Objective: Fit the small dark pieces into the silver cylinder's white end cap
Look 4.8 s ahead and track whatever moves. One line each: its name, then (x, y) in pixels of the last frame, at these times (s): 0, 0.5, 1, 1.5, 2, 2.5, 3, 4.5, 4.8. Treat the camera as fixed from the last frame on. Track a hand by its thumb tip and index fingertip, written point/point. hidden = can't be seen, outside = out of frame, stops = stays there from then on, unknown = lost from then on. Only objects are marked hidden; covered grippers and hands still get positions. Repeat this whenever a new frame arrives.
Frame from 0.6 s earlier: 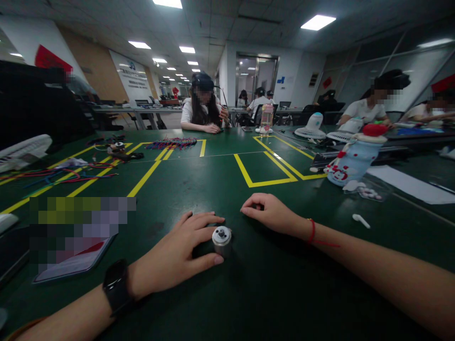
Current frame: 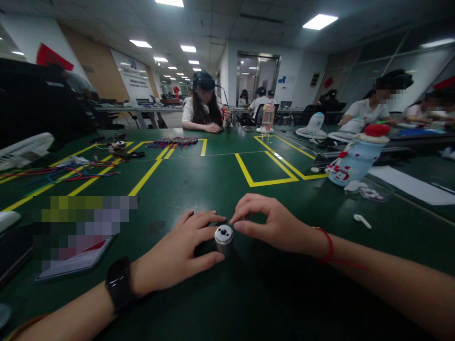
small dark metal ring piece: (231, 224) (240, 244) (241, 247) (241, 246) (223, 230) (224, 230) (223, 233) stops
left hand: (219, 258)/(229, 237) (220, 256)/(230, 236) (219, 259)/(228, 234) (218, 260)/(230, 233) (218, 259)/(234, 230) (220, 258)/(236, 230) (219, 260)/(232, 231) (217, 259)/(228, 232) (217, 257)/(233, 231)
right hand: (236, 229)/(233, 227) (246, 251)/(237, 243) (252, 201)/(251, 204) (246, 256)/(240, 243) (228, 236)/(224, 232) (228, 234)/(224, 231) (249, 194)/(247, 197) (240, 206)/(238, 206) (221, 238)/(216, 234)

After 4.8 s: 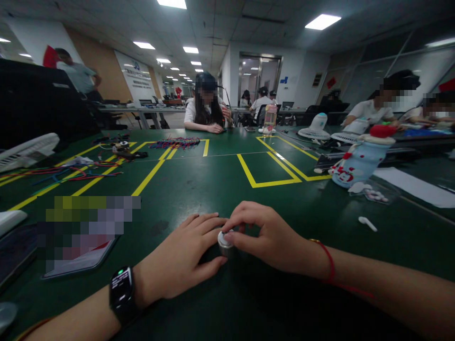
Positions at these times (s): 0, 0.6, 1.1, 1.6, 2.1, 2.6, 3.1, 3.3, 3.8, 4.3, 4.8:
small dark metal ring piece: (225, 233) (242, 248) (243, 246) (243, 246) (232, 222) (229, 233) (229, 233) (229, 233) (229, 231) (245, 244) (248, 247)
right hand: (228, 240)/(223, 236) (247, 256)/(245, 248) (265, 188)/(264, 192) (250, 256)/(241, 235) (237, 227)/(234, 223) (246, 213)/(238, 210) (262, 194)/(260, 196) (261, 196)/(259, 197) (232, 236)/(230, 236) (252, 249)/(248, 245) (267, 189)/(267, 193)

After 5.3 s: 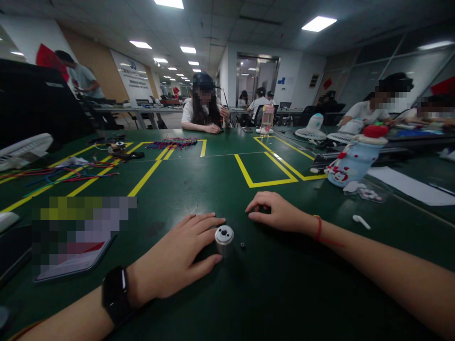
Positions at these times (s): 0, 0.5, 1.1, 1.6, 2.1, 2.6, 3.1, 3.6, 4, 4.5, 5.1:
small dark metal ring piece: (242, 245) (224, 226) (226, 232) (226, 232) (219, 234) (242, 243) (244, 247) (244, 247) (244, 247) (219, 232) (222, 234)
right hand: (252, 218)/(248, 213) (227, 231)/(225, 224) (250, 198)/(248, 199) (254, 194)/(254, 196) (220, 241)/(217, 236) (249, 251)/(243, 246) (252, 215)/(244, 211) (255, 197)/(254, 200) (248, 254)/(242, 240) (223, 239)/(218, 233) (269, 178)/(267, 182)

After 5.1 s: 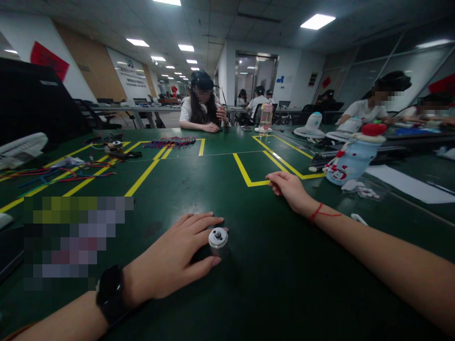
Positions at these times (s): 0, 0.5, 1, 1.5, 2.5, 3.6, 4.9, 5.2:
small dark metal ring piece: (218, 234) (218, 234) (218, 229) (242, 246) (217, 233) stops
right hand: (267, 177)/(265, 181) (252, 192)/(253, 196) (220, 231)/(218, 229) (248, 252)/(243, 248) (256, 197)/(256, 198) (226, 232)/(221, 224) (213, 249)/(207, 232) (222, 224)/(220, 227)

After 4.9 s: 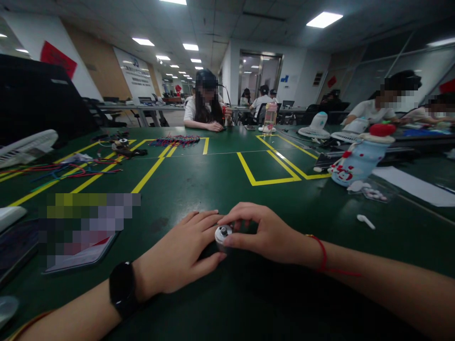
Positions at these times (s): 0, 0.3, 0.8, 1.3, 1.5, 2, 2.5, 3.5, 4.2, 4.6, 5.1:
small dark metal ring piece: (224, 230) (224, 230) (234, 216) (245, 239) (248, 243) (248, 243) (227, 224) (226, 229) (221, 230) (241, 232) (246, 244)
left hand: (223, 255)/(238, 228) (226, 254)/(235, 237) (228, 253)/(238, 235) (222, 254)/(235, 230) (222, 253)/(235, 227) (225, 253)/(237, 228) (223, 255)/(233, 235) stops
right hand: (224, 244)/(217, 228) (233, 220)/(230, 223) (241, 218)/(238, 218) (250, 243)/(243, 237) (260, 198)/(255, 194) (257, 230)/(251, 221) (230, 227)/(227, 219) (269, 176)/(267, 180) (224, 236)/(218, 233) (244, 234)/(240, 231) (250, 248)/(244, 245)

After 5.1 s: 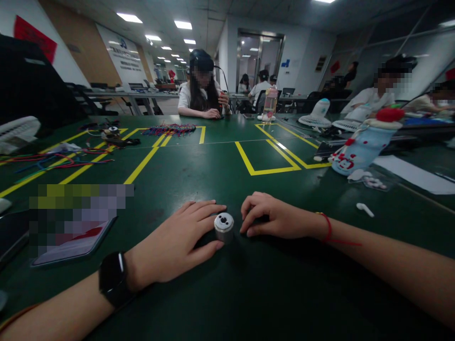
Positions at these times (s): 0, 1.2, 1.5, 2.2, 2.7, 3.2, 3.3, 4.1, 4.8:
small dark metal ring piece: (244, 234) (246, 233) (223, 213) (225, 219) (225, 219) (225, 219) (223, 217) (241, 234) (247, 234)
right hand: (249, 238)/(242, 236) (252, 242)/(247, 231) (228, 217)/(225, 209) (262, 168)/(261, 174) (270, 164)/(265, 171) (243, 197)/(240, 197) (229, 217)/(225, 210) (247, 239)/(242, 235) (274, 168)/(272, 173)

